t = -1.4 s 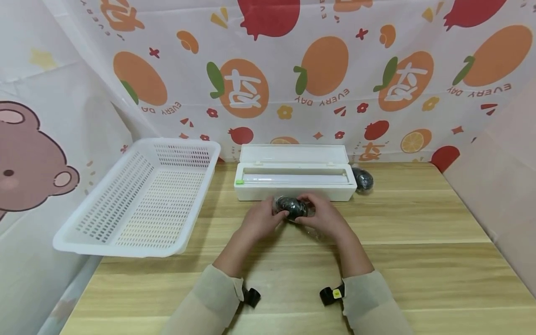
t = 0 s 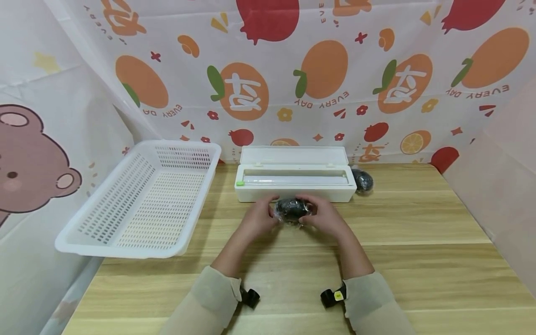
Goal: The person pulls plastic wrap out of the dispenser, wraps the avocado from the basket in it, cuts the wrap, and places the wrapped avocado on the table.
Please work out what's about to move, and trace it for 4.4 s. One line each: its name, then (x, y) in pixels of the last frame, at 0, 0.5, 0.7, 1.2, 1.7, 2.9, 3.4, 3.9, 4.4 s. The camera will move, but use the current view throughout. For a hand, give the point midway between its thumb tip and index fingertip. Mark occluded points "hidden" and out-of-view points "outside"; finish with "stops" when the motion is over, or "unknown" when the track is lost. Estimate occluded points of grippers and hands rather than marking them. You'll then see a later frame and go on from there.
left hand: (263, 209) (268, 212) (266, 212) (264, 207) (278, 206) (279, 208) (275, 206) (279, 210) (277, 211)
right hand: (284, 209) (277, 212) (281, 216) (275, 210) (279, 210) (274, 209) (274, 214) (278, 207) (278, 206)

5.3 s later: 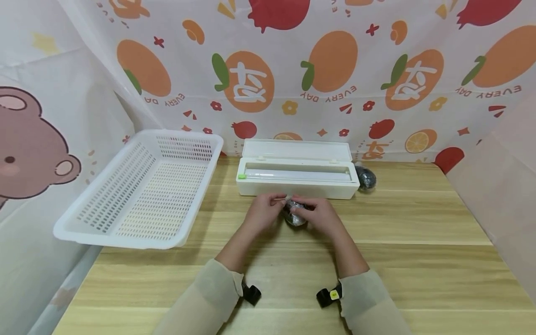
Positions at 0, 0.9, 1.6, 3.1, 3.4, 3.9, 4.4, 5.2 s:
left hand: (273, 199) (282, 207) (282, 214) (283, 211) (285, 217) (286, 217) (287, 218) (283, 213)
right hand: (277, 204) (283, 196) (278, 205) (289, 205) (284, 207) stops

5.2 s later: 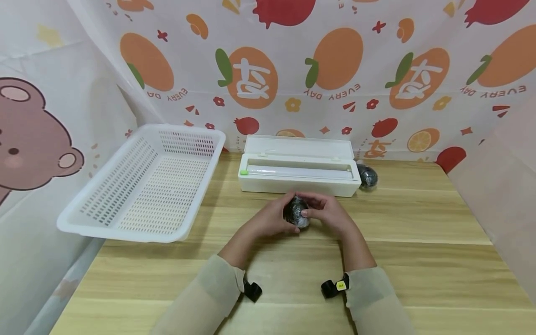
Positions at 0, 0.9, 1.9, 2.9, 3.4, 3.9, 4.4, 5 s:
left hand: (284, 210) (288, 203) (284, 195) (281, 198) stops

